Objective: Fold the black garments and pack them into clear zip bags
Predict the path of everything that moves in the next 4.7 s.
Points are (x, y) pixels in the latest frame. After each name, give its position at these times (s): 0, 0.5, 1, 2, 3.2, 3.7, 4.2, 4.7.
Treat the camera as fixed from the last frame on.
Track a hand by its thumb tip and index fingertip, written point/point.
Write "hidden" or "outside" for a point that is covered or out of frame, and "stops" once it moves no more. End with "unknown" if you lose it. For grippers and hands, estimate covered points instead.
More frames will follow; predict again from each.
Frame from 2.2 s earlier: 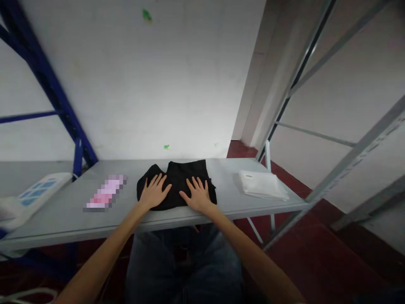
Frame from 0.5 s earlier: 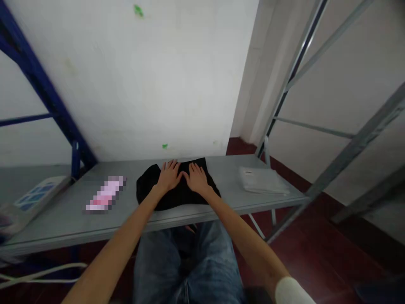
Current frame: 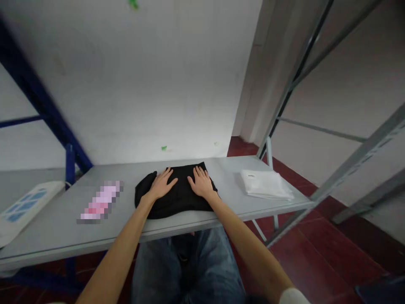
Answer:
left hand: (177, 178)/(174, 170) (175, 180)/(173, 171) (177, 180)/(173, 170) (171, 168)/(171, 165) (150, 174)/(150, 173) (144, 187)/(149, 181) (132, 203)/(143, 198) (140, 210)/(142, 205)
right hand: (189, 177)/(194, 168) (172, 191)/(177, 178) (193, 194)/(201, 181) (205, 165)/(204, 162) (190, 181)/(183, 178) (162, 184)/(155, 176) (169, 187)/(163, 184) (218, 204)/(213, 203)

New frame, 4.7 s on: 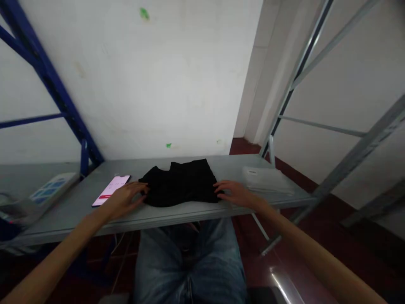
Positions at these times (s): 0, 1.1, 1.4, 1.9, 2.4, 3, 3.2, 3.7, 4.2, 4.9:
black garment: (182, 186) (181, 184) (180, 184) (182, 184) (193, 178) (186, 180) (182, 178) (176, 180) (180, 179) (197, 177)
left hand: (147, 197)/(149, 194) (153, 182)/(145, 184) (151, 183)/(141, 178) (154, 176)/(148, 169) (187, 168)/(184, 161) (179, 172)/(172, 175) (181, 182)/(172, 188) (178, 180)/(165, 174) (186, 183)/(169, 172) (190, 189)/(198, 181)
right hand: (218, 196)/(214, 194) (212, 172)/(214, 171) (202, 169)/(202, 167) (155, 192)/(169, 175) (194, 180)/(203, 167) (194, 177)/(192, 172) (188, 177)/(187, 175) (169, 174)/(178, 171) (177, 170)/(180, 168) (208, 172)/(207, 170)

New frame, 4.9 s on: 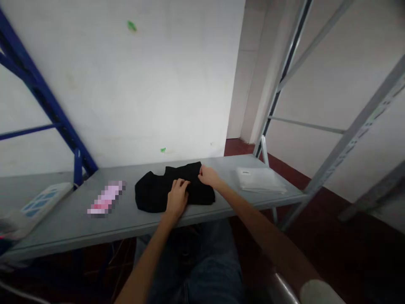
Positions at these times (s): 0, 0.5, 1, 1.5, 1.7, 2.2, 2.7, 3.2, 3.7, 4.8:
clear zip bag with label: (259, 179) (259, 179) (259, 179) (259, 179) (260, 179) (256, 180) (192, 188) (190, 185) (187, 185) (181, 187)
left hand: (184, 192)/(192, 184) (178, 192)/(186, 185) (177, 195)/(184, 184) (176, 194)/(183, 182) (175, 193)/(181, 183) (172, 197)/(173, 188) (178, 202)/(177, 202) (172, 199)/(174, 198) (172, 199)/(171, 199) (174, 200)/(175, 200)
right hand: (202, 175)/(201, 172) (196, 174)/(193, 169) (185, 186)/(186, 177) (225, 179)/(223, 172) (246, 187)/(244, 182) (243, 179)/(241, 177) (186, 202)/(179, 199) (197, 193)/(191, 192) (211, 185)/(205, 182) (189, 193)/(186, 189)

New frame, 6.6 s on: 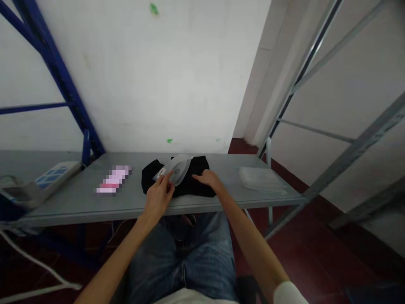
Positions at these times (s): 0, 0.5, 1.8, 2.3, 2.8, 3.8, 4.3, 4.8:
black garment: (195, 173) (195, 174) (198, 177) (194, 178) (183, 178) (186, 173) (184, 171) (190, 171)
clear zip bag with label: (175, 170) (174, 170) (174, 171) (179, 170) (180, 171) (184, 172) (182, 171) (188, 171)
left hand: (170, 183)/(173, 172) (170, 183)/(173, 171) (173, 185)/(178, 173) (178, 188)/(184, 175) (173, 185)/(177, 174) (178, 180)/(178, 174) (195, 181)/(198, 179) (190, 179)/(192, 180)
right hand: (192, 176)/(200, 179) (192, 172)/(198, 174) (200, 177)/(201, 174) (193, 173)/(197, 169) (181, 176)/(182, 173) (201, 184)/(200, 176) (201, 178)/(200, 179) (208, 177)/(205, 179)

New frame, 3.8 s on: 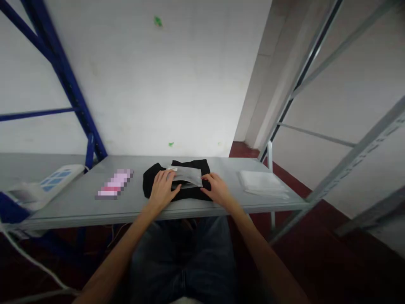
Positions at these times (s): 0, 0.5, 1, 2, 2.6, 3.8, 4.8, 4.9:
black garment: (187, 177) (185, 175) (191, 174) (191, 169) stops
clear zip bag with label: (185, 176) (183, 175) (189, 174) (190, 169) stops
left hand: (179, 183)/(179, 178) (196, 184)/(199, 183) (191, 182)/(193, 184) (173, 176)/(174, 175) (182, 188)/(180, 177) (183, 198)/(184, 184) stops
right hand: (202, 187)/(201, 180) (202, 182)/(201, 182) (209, 181)/(206, 183) (209, 174)/(205, 173) (195, 187)/(197, 177) (193, 193)/(195, 181) stops

